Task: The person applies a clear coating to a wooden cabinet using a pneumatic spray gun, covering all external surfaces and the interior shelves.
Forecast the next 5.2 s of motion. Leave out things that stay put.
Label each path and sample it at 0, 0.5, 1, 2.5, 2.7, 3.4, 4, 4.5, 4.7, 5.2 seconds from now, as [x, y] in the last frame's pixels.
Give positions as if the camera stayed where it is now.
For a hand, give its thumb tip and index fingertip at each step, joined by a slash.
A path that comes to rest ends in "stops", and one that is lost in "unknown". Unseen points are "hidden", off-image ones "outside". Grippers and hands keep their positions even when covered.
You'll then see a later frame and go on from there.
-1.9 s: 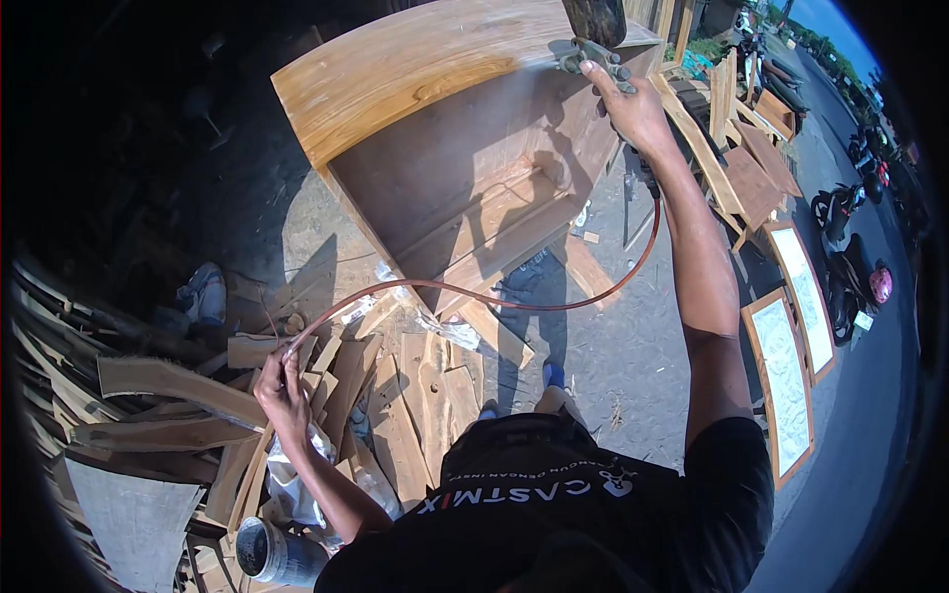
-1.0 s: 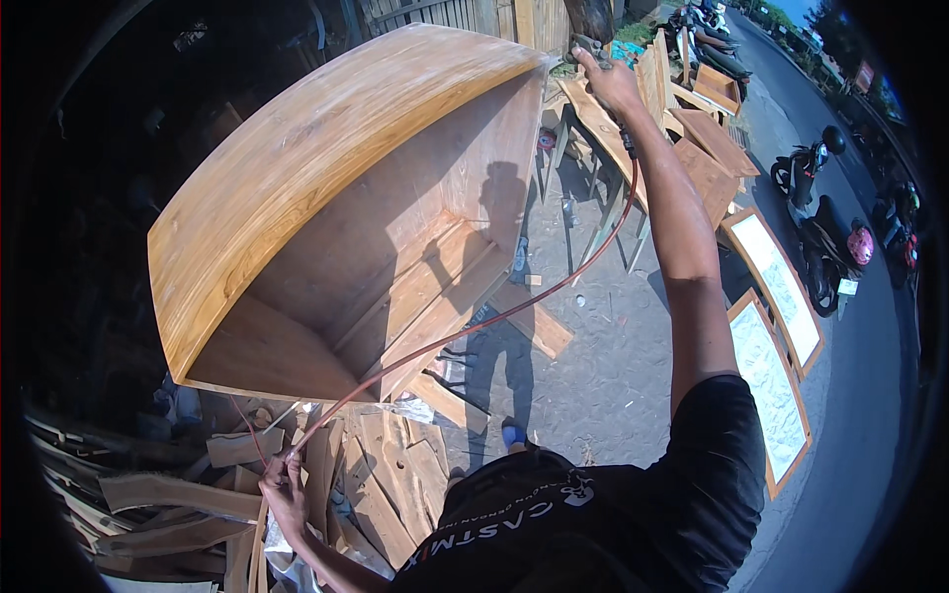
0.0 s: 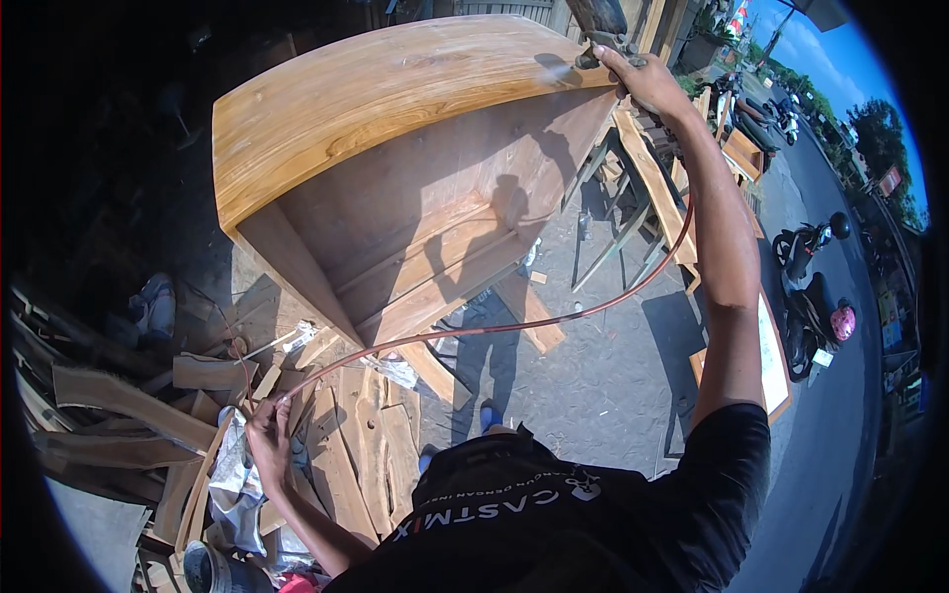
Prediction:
metal spray gun with cup: [602, 39] [419, 58] [202, 155] [623, 35] [635, 38] [605, 19] [428, 5] [218, 87] [222, 105] [509, 35]
red air hose: [497, 329] [432, 387] [393, 400] [522, 282] [526, 271] [499, 288] [433, 347] [388, 374] [391, 387] [451, 384]
left hand: [284, 403]/[284, 401] [247, 447]/[248, 442] [239, 461]/[240, 456] [342, 361]/[340, 358] [350, 354]/[348, 351] [327, 378]/[327, 373] [260, 417]/[261, 410] [236, 436]/[238, 429] [234, 441]/[236, 436] [261, 425]/[264, 418]
right hand: [595, 53]/[619, 84] [413, 78]/[473, 111] [197, 192]/[260, 193] [608, 44]/[628, 69] [621, 45]/[638, 66] [597, 28]/[620, 53] [429, 14]/[484, 42] [205, 103]/[277, 104] [221, 109]/[294, 111] [497, 50]/[543, 82]

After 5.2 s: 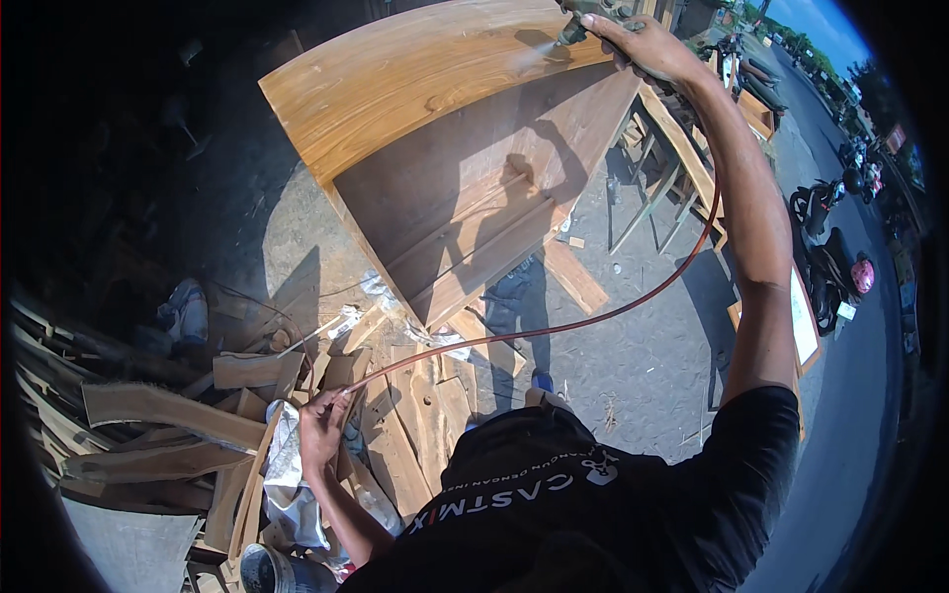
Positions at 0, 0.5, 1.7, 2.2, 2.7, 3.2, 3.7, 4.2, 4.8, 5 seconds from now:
metal spray gun with cup: [590, 13] [672, 48] [629, 114] [556, 137] [437, 189] [402, 252] [430, 295] [426, 230] [426, 254] [376, 251]
red air hose: [541, 332] [576, 278] [516, 309] [489, 337] [443, 363] [439, 409] [443, 439] [444, 403] [434, 422] [388, 404]
left hand: [345, 400]/[347, 393] [413, 345]/[416, 340] [383, 384]/[380, 382] [370, 415]/[365, 410] [361, 442]/[356, 440] [366, 479]/[362, 474] [380, 499]/[376, 497] [390, 486]/[387, 485] [366, 492]/[364, 489] [340, 491]/[340, 490]
right hand: [585, 25]/[616, 53] [662, 54]/[672, 76] [620, 135]/[609, 143] [547, 178]/[543, 180] [454, 247]/[463, 237] [409, 298]/[434, 293] [440, 331]/[453, 326] [436, 279]/[453, 275] [422, 306]/[434, 298] [372, 312]/[391, 307]

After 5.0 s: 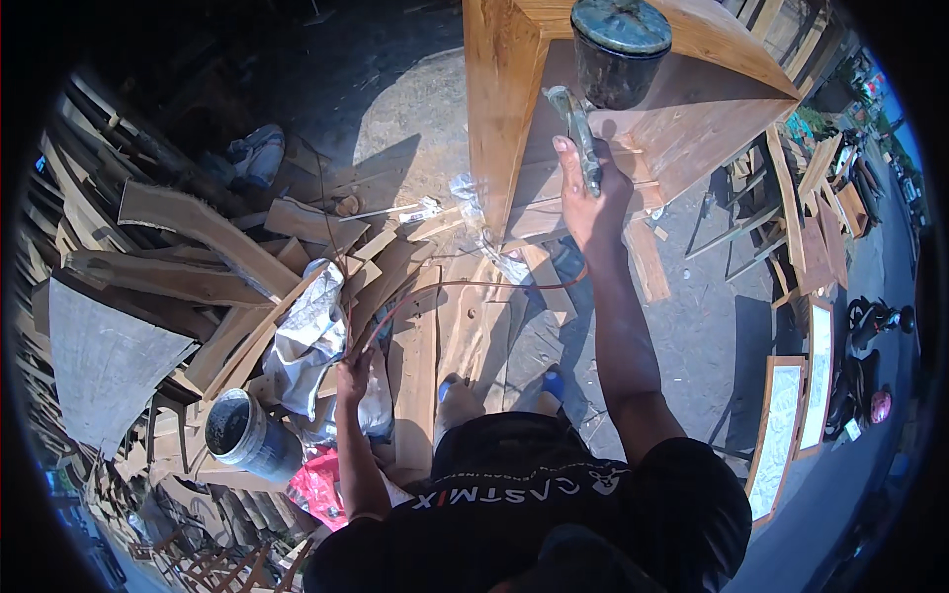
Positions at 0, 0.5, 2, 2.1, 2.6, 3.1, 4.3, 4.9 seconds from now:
metal spray gun with cup: [590, 101] [542, 186] [510, 269] [510, 270] [538, 252] [594, 176] [617, 131] [462, 167]
red air hose: [460, 283] [438, 321] [440, 345] [440, 347] [463, 352] [498, 315] [486, 270] [328, 181]
left hand: [370, 354]/[368, 353] [338, 350]/[339, 351] [407, 391]/[407, 389] [408, 393]/[408, 391] [415, 391]/[413, 390] [432, 366]/[430, 363] [344, 296]/[344, 296] [230, 177]/[236, 169]
right hand: [562, 146]/[572, 155] [514, 212]/[523, 221] [498, 278]/[502, 286] [499, 279]/[503, 287] [532, 268]/[533, 270] [586, 210]/[589, 206] [619, 172]/[604, 179] [456, 196]/[455, 202]

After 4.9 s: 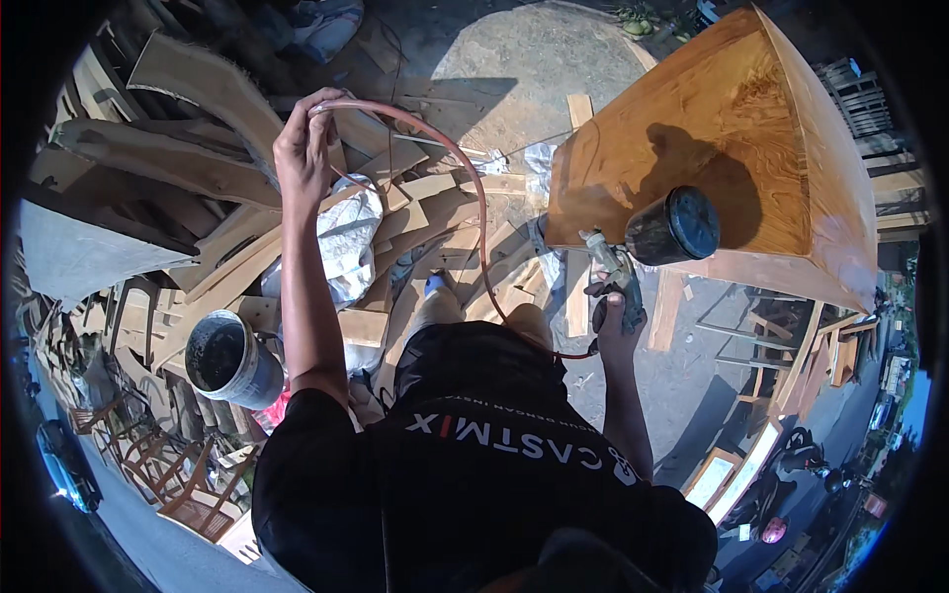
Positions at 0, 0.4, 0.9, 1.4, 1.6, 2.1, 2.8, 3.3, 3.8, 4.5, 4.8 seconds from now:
metal spray gun with cup: [630, 255] [607, 84] outside [742, 25] [775, 31] [775, 36] [814, 39] hidden [832, 39] [805, 6] hidden
red air hose: [477, 185] [484, 47] outside [660, 33] [639, 64] [643, 75] [737, 7] [707, 12] [750, 15] outside outside
left hand: [322, 106]/[336, 93] outside outside outside [634, 14]/[635, 16] [667, 32]/[672, 39] [721, 84]/[720, 88] [737, 100]/[736, 101] [734, 106]/[732, 106] [723, 80]/[721, 80] [723, 86]/[720, 87]
right hand: [612, 288]/[601, 281] [589, 109]/[578, 113] outside [716, 10]/[724, 20] [751, 16]/[755, 24] [761, 25]/[762, 36] [809, 40]/[796, 44] outside [828, 45]/[806, 34] [803, 11]/outside outside

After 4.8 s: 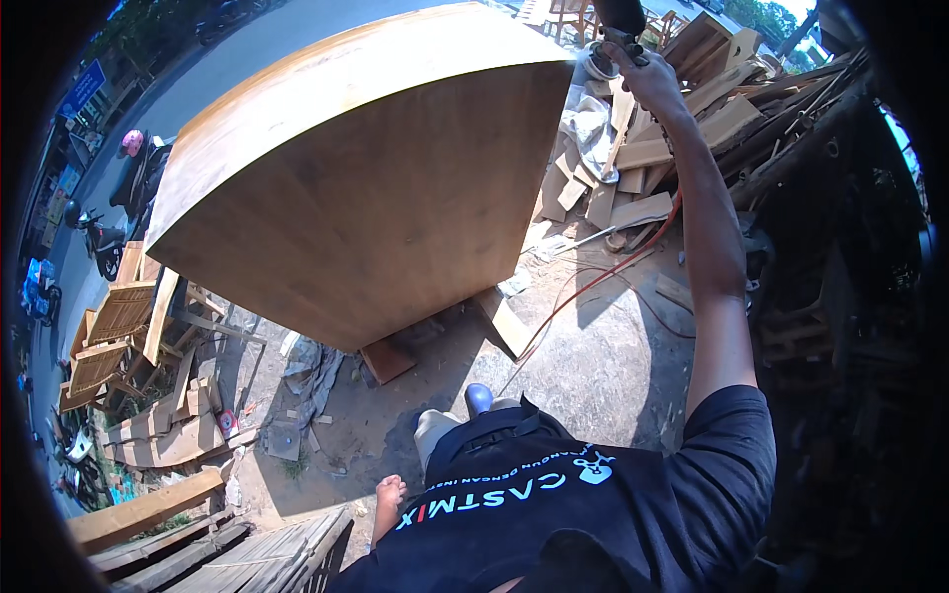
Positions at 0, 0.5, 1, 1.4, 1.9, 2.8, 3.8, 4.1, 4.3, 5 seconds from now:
metal spray gun with cup: [620, 36] [514, 24] [285, 83] [169, 166] [113, 230] [337, 43] [594, 6] outside outside [156, 135]
red air hose: [601, 277] [551, 312] [417, 345] [315, 350] [267, 346] [446, 318] [574, 266] [553, 261] [519, 262] [290, 287]
left hand: [397, 474]/[399, 473] [371, 458]/[374, 460] [338, 464]/[342, 462] [346, 473]/[348, 471] [351, 480]/[352, 478] [332, 453]/[335, 451] [362, 439]/[364, 440] [365, 438]/[369, 438] [362, 440]/[366, 440] [328, 453]/[329, 452]
right hand: [601, 48]/[626, 75] [510, 48]/[541, 72] [278, 116]/[342, 116] [165, 197]/[214, 181] [115, 257]/[149, 235] [312, 73]/[372, 76] [573, 16]/[608, 44] [510, 8]/[542, 29] [417, 15]/[461, 33] [152, 159]/[194, 146]

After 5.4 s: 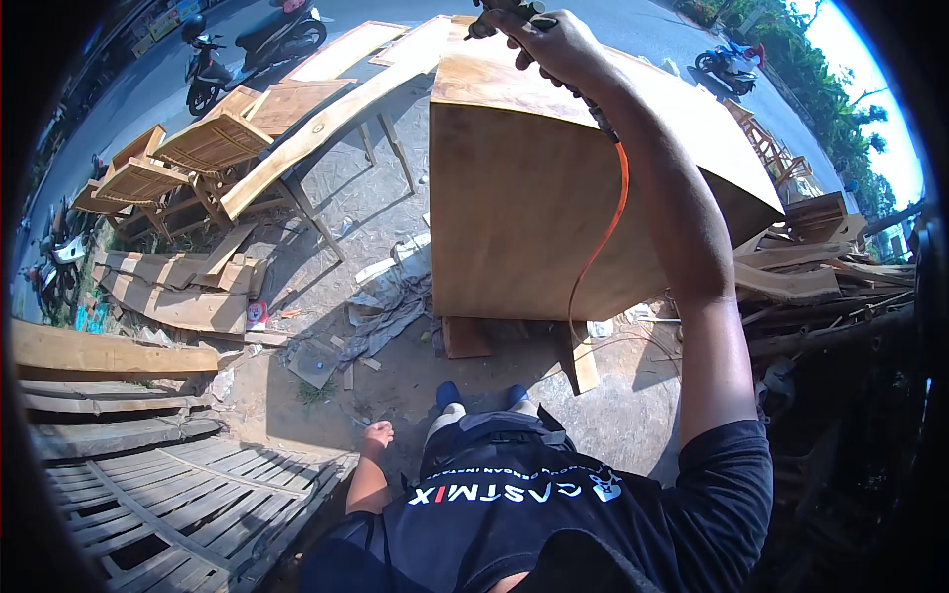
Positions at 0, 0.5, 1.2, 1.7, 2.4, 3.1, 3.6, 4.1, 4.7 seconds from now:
metal spray gun with cup: [504, 12] [677, 65] [773, 143] [799, 172] [750, 110] [600, 20] [517, 11] [651, 62] [513, 19]
red air hose: [598, 249] [696, 280] [726, 312] [720, 322] [723, 286] [648, 231] [590, 217] [637, 286] [592, 230]
left hand: [391, 425]/[391, 423] [383, 415]/[385, 413] [425, 399]/[425, 399] [440, 394]/[438, 395] [439, 398]/[443, 397] [378, 378]/[379, 381] [373, 409]/[374, 411] [363, 388]/[362, 392] [388, 393]/[390, 394]
right hand: [490, 23]/[521, 49] [666, 75]/[679, 101] [766, 144]/[767, 169] [786, 171]/[793, 196] [745, 118]/[748, 142] [596, 28]/[611, 58] [505, 19]/[529, 48] [634, 75]/[659, 108] [506, 35]/[531, 64]

